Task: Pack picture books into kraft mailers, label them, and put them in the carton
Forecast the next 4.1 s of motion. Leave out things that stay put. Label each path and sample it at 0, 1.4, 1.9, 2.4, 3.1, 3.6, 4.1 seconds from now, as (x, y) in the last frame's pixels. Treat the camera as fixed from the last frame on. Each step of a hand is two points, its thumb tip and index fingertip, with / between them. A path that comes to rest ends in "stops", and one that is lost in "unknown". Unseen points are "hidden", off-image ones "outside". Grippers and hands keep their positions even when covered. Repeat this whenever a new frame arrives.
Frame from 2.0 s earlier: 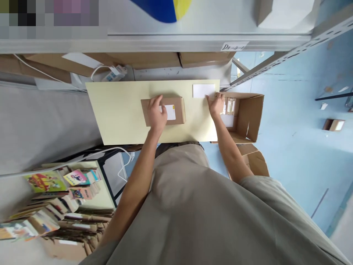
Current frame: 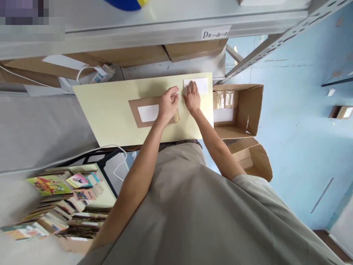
white shipping label: (196, 85) hidden (216, 84) (224, 91) (183, 111) (130, 121) (84, 130)
left hand: (180, 93)/(180, 87) (212, 94)/(208, 83) (216, 104)/(212, 81) (213, 97)/(211, 92) (172, 132)/(170, 133) (115, 134)/(121, 135) (71, 162)/(80, 160)

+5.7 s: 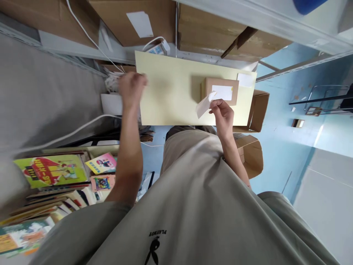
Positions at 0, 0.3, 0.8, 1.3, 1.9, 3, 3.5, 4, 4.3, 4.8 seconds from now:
white shipping label: (205, 105) (201, 104) (201, 103) (201, 101) (220, 92) (232, 95) (230, 97) (223, 100) (217, 92) (214, 93)
left hand: (156, 82)/(155, 84) (201, 97)/(197, 101) (201, 101)/(197, 100) unknown
right hand: (212, 102)/(209, 108) (210, 102)/(208, 109) (208, 100)/(206, 108) (211, 97)/(209, 107) (227, 91)/(222, 100) (243, 93)/(237, 98) (239, 96)/(235, 101) (236, 99)/(233, 104) (228, 90)/(224, 96) (225, 90)/(221, 95)

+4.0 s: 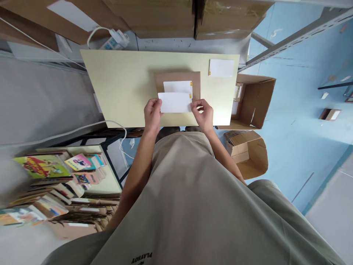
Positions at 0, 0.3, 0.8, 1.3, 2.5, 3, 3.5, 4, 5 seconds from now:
white shipping label: (175, 102) (176, 90) (177, 91) (177, 90) (179, 90) (180, 89) (180, 87) (180, 87) (177, 87)
left hand: (161, 97)/(160, 103) (164, 83)/(161, 90) (163, 84)/(162, 89) (164, 84)/(163, 89) (166, 85)/(165, 89) (165, 87)/(165, 89) (166, 88)/(166, 89) (164, 87)/(165, 88) (165, 96)/(159, 90)
right hand: (189, 101)/(191, 106) (189, 87)/(189, 94) (190, 86)/(189, 91) (191, 86)/(190, 92) (190, 91)/(193, 93) (186, 94)/(186, 97) (175, 91)/(176, 95) (174, 96)/(173, 97) (164, 93)/(169, 86)

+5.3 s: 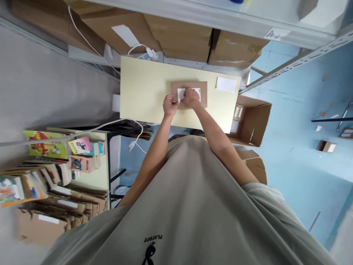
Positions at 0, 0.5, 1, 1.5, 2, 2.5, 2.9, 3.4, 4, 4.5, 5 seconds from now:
kraft mailer box: (189, 94) (189, 109) (205, 132) (245, 130) (255, 132) (254, 126) (252, 120) (246, 114) (246, 114) (246, 114) hidden
white shipping label: (189, 94) (189, 109) (217, 117) (247, 124) (258, 133) hidden hidden hidden hidden hidden hidden
left hand: (178, 103)/(174, 96) (184, 122)/(179, 119) (193, 126)/(190, 126) (231, 129)/(230, 122) (247, 131)/(249, 125) (251, 125)/(255, 121) (253, 123)/(255, 119) (246, 115)/(247, 111) (244, 135)/(245, 130) (240, 148)/(243, 147) (155, 180)/(156, 180)
right hand: (183, 101)/(185, 96) (198, 116)/(209, 109) (217, 136)/(218, 134) (249, 143)/(246, 142) (253, 147)/(249, 147) (252, 139)/(250, 141) (246, 132)/(246, 132) unknown

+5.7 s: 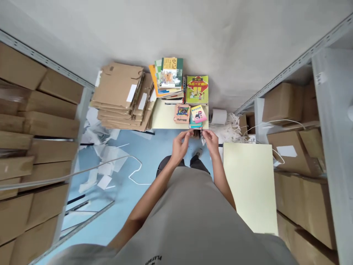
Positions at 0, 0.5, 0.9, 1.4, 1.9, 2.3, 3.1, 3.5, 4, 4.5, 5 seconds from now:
small yellow and pink picture book: (198, 114) (197, 115) (205, 113) (236, 142) (257, 160) (273, 181) (274, 183) (272, 187) (276, 184) (273, 190) (282, 190)
left hand: (189, 133)/(193, 135) (190, 118)/(194, 114) (198, 118)/(195, 120) (226, 136)/(224, 138) (252, 160)/(246, 157) (265, 188)/(264, 187) (281, 192)/(270, 188) (280, 189)/(272, 181) (282, 192)/(272, 185) (282, 189)/(272, 183) (285, 198)/(275, 192)
right hand: (202, 131)/(203, 131) (201, 120)/(203, 120) (206, 116)/(207, 120) (229, 145)/(226, 150) (256, 171)/(250, 171) (277, 184)/(267, 182) (286, 198)/(281, 192) (294, 207)/(274, 197) (291, 204)/(287, 197) (293, 210)/(273, 204) (288, 202)/(280, 192)

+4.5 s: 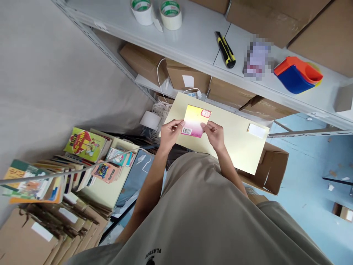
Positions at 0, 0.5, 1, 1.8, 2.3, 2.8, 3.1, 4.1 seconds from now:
small yellow and pink picture book: (196, 121) (196, 115) (196, 123) (197, 125) (194, 127) (186, 129) (186, 115) (198, 108)
left hand: (186, 121)/(185, 122) (191, 124)/(191, 125) (187, 121)/(185, 121) (184, 127)/(184, 126) (186, 125)/(185, 133) (178, 127)/(179, 125) (176, 117)/(180, 112) (162, 128)/(162, 128)
right hand: (202, 123)/(203, 131) (194, 124)/(194, 120) (204, 123)/(199, 127) (207, 126)/(206, 117) (201, 126)/(202, 132) (188, 129)/(190, 129) (186, 116)/(187, 115) unknown

